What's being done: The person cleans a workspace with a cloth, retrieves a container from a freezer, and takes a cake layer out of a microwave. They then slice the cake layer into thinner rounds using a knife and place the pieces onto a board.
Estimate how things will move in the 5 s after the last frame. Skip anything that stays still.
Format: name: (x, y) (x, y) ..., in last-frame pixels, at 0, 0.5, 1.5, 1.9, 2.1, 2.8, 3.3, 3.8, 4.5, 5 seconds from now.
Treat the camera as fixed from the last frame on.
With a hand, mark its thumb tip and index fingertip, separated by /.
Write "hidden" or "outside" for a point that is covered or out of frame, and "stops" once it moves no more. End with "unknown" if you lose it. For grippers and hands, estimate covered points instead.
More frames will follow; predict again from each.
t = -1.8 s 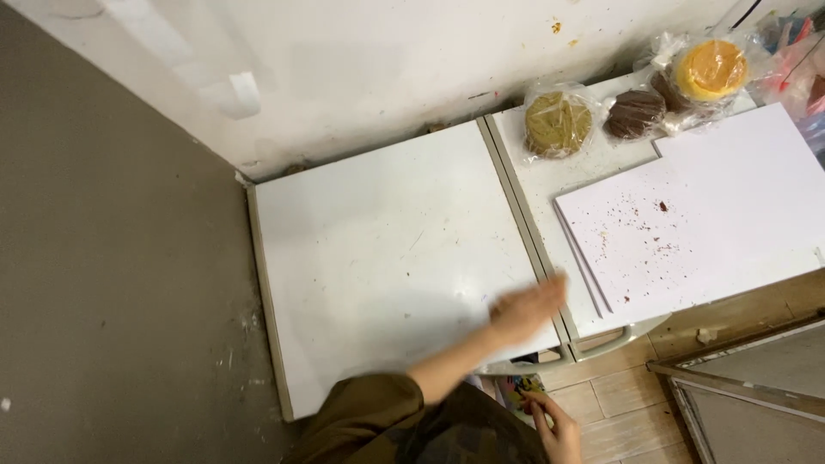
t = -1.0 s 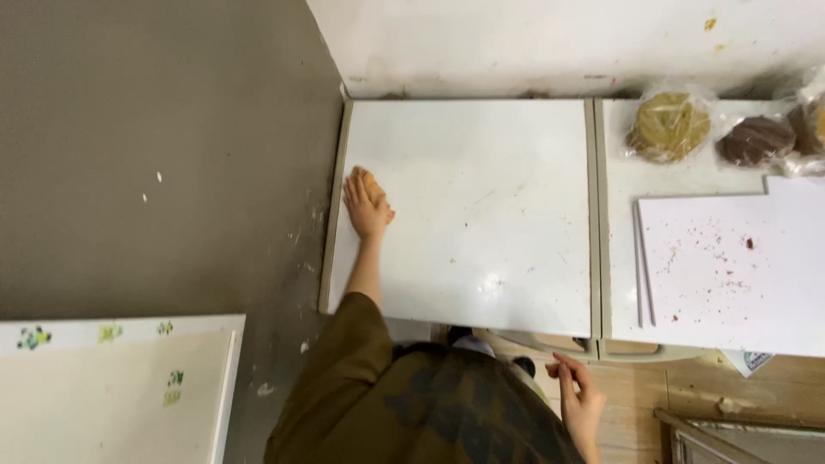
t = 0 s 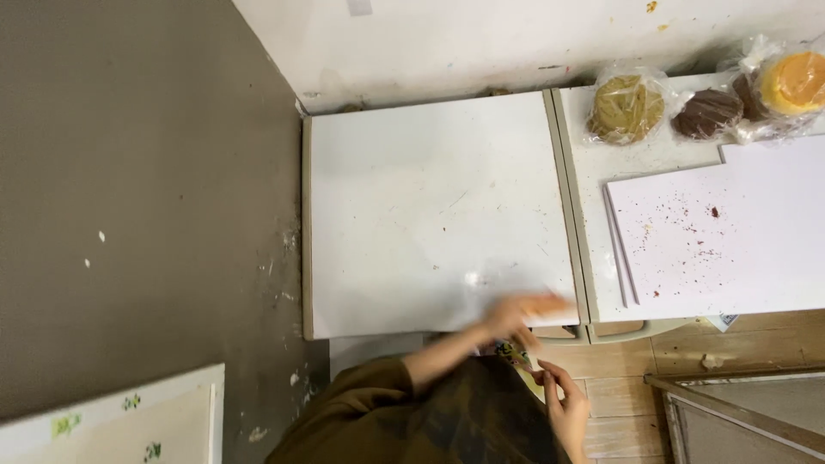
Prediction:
small orange-brown cloth: (547, 305) (440, 215) (754, 388) (813, 311) (811, 313) (769, 329) stops
white freezer lid: (438, 217) (438, 217) (438, 217) (438, 217) (438, 217) (438, 217) (418, 232) (396, 205) (302, 90) (302, 90)
steel mixing bowl of cream: hidden hidden hidden hidden hidden hidden hidden (389, 294) (389, 294) (371, 279)
left hand: (538, 333)/(561, 304) (447, 230)/(442, 204) (734, 388)/(768, 384) (778, 328)/(809, 318) (768, 326)/(804, 324) (564, 358)/(550, 334) (552, 338)/(537, 326) unknown
right hand: (547, 373)/(543, 361) (566, 368)/(559, 357) outside/(711, 461) outside outside (669, 406)/(658, 394) (658, 411)/(643, 395) (764, 430)/(755, 418) (512, 347)/(506, 337) (476, 327)/(474, 319)

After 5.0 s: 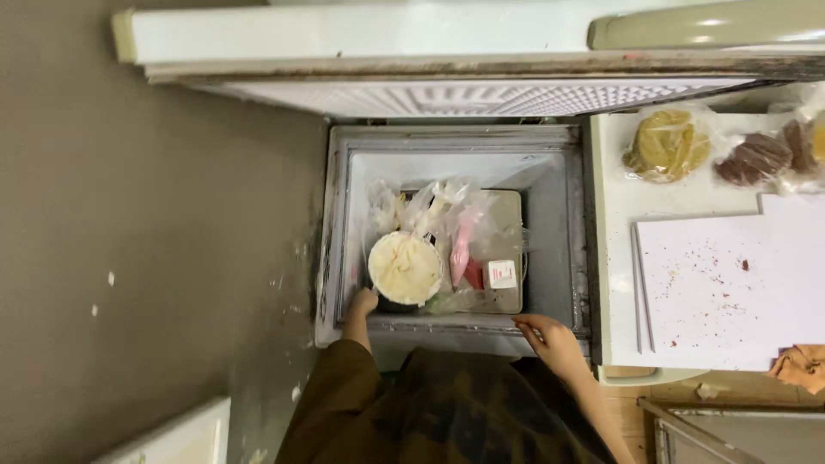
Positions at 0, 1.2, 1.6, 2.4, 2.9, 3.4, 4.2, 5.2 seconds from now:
steel mixing bowl of cream: (405, 269) (411, 261) (407, 273) (397, 252) (409, 273) stops
piping bag of white cream: (434, 210) (434, 210) (434, 210) (434, 210) (427, 213) (420, 220) (512, 235) (734, 388)
left hand: (383, 284)/(371, 289) (411, 253)/(408, 259) (411, 261)/(414, 269) (386, 268)/(384, 262) (379, 341)/(379, 333) (411, 313)/(407, 302) (530, 288)/(500, 256) (744, 341)/(696, 344)
right hand: (521, 326)/(518, 318) (505, 319)/(502, 310) (511, 323)/(508, 313) (459, 202)/(453, 195) (433, 227)/(430, 226) (434, 216)/(431, 214) (578, 277)/(643, 217) (742, 386)/(726, 344)

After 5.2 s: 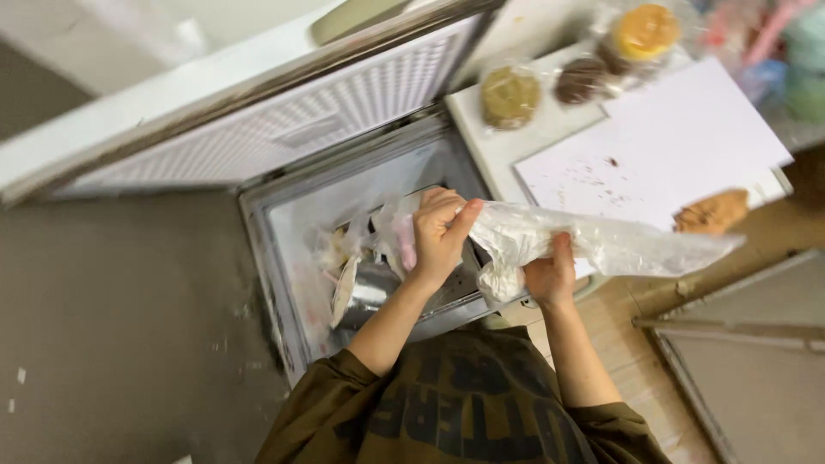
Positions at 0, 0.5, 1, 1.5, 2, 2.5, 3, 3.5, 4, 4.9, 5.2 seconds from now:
white freezer lid: (277, 122) (277, 122) (277, 122) (277, 122) (277, 122) (277, 122) (344, 163) (459, 202) hidden hidden hidden
steel mixing bowl of cream: (366, 291) (366, 291) (366, 291) (373, 321) (368, 310) (445, 231) (614, 337) outside outside outside outside
piping bag of white cream: (528, 245) (642, 262) (568, 232) (564, 249) (473, 249) (537, 250) outside outside outside outside outside
left hand: (481, 203)/(462, 223) (603, 236)/(580, 235) (405, 268)/(385, 265) (371, 314)/(365, 325) (382, 304)/(384, 306) (490, 311)/(484, 280) (498, 123)/(474, 82) (524, 330)/(507, 312) (739, 393)/(739, 386) outside outside
right hand: (551, 243)/(535, 218) (559, 269)/(559, 248) (544, 225)/(530, 249) (561, 233)/(554, 256) (468, 262)/(459, 267) (497, 257)/(475, 268) (684, 383)/(659, 381) outside outside outside outside

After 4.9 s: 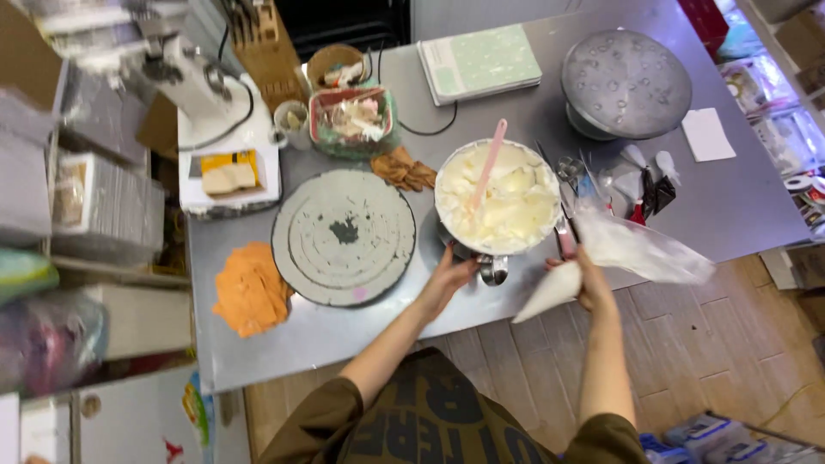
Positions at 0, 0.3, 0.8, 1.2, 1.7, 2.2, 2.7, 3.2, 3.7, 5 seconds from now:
piping bag of white cream: (596, 258) (555, 231) (490, 288) hidden hidden hidden hidden hidden hidden hidden
left hand: (464, 268)/(456, 243) (433, 259)/(438, 240) (269, 344)/(248, 329) (281, 330)/(274, 299) (191, 370)/(188, 351) (21, 239)/(11, 223) outside outside outside (2, 102)/outside
right hand: (583, 241)/(562, 251) (546, 254)/(556, 247) (320, 366)/(309, 342) (275, 316)/(270, 286) (184, 351)/(176, 330) (42, 146)/(38, 131) (16, 14)/(10, 8) outside outside outside

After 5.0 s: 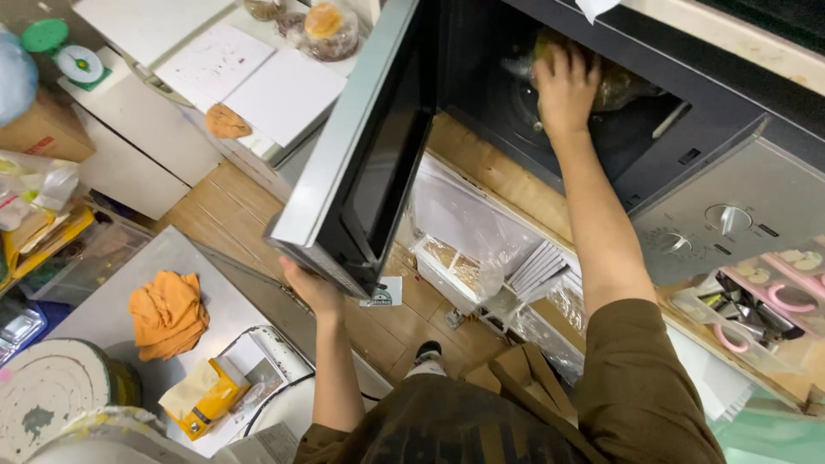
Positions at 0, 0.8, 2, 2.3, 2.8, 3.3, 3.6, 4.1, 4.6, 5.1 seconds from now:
microwave door: (367, 148) (338, 143) (345, 138) (332, 147) stops
large green cake layers in plastic bag: (586, 75) (552, 73) (555, 65) (556, 57) (546, 64) (572, 62) (564, 54) (544, 152) (612, 369) outside
left hand: (281, 261)/(304, 236) (279, 289)/(260, 274) (264, 246)/(271, 217) (294, 266)/(251, 252) (434, 266)/(428, 251) (471, 240)/(474, 229) (495, 193)/(507, 180) (475, 162)/(512, 158) (536, 330)/(562, 293) outside/(594, 451)
right hand: (546, 71)/(544, 66) (516, 103)/(553, 61) (529, 147)/(539, 106) (534, 98)/(514, 74) (533, 98)/(530, 100) (537, 107)/(537, 106) (574, 80)/(575, 78) (539, 253)/(557, 235) (629, 357)/(597, 319) outside/(650, 422)

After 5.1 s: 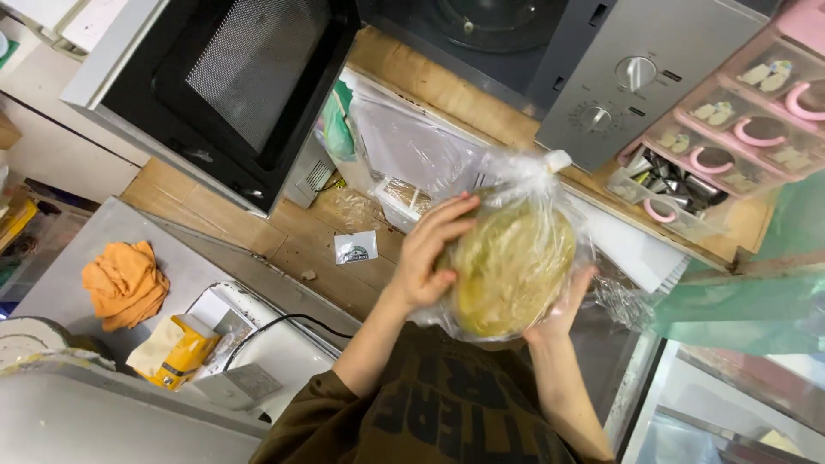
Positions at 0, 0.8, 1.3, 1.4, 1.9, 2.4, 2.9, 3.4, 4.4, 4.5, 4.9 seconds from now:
microwave door: (226, 84) (278, 102) outside outside outside hidden hidden hidden hidden hidden hidden
large green cake layers in plastic bag: (511, 264) (589, 290) (512, 204) (489, 163) (237, 12) outside outside outside outside outside outside
left hand: (450, 269)/(466, 214) (197, 146)/(207, 123) (541, 1)/outside (502, 0)/outside outside outside outside outside outside outside outside
right hand: (599, 272)/(549, 231) (570, 290)/(527, 260) (485, 195)/(459, 185) (459, 165)/(438, 161) (306, 55)/(302, 72) outside outside outside outside outside outside

